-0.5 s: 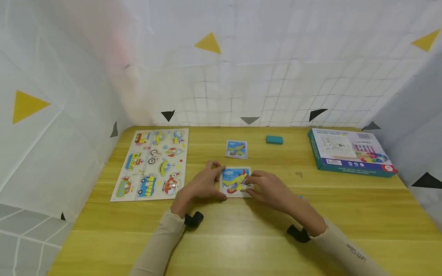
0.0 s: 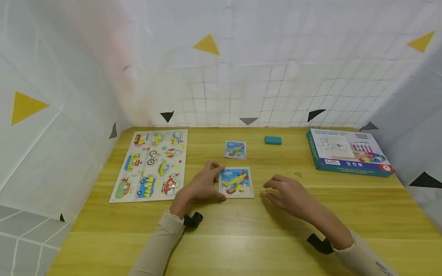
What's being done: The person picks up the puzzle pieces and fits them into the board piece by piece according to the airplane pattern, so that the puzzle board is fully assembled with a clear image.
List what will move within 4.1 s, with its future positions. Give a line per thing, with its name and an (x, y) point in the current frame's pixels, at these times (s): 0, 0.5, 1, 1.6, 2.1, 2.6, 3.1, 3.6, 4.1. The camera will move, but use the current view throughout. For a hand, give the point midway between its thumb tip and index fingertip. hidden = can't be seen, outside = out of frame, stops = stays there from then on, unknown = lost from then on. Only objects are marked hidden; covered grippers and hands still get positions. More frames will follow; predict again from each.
small yellow and blue jigsaw piece: hidden hidden (302, 204) (301, 204) (296, 201) (283, 196) (271, 192) (259, 191) (251, 190)
right hand: (269, 193) (286, 199) (298, 206) (300, 205) (295, 204) (282, 198) (271, 196) (260, 194) (252, 194)

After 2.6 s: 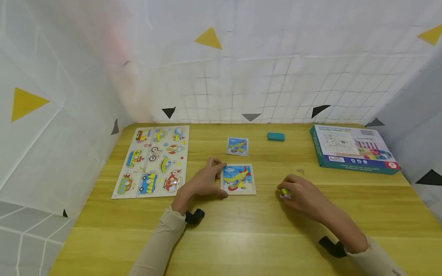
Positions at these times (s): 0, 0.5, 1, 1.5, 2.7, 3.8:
small yellow and blue jigsaw piece: (285, 193) (273, 190) (261, 188) (254, 187) (246, 186) (245, 186)
right hand: (284, 196) (273, 194) (262, 191) (254, 191) (249, 191) (250, 189)

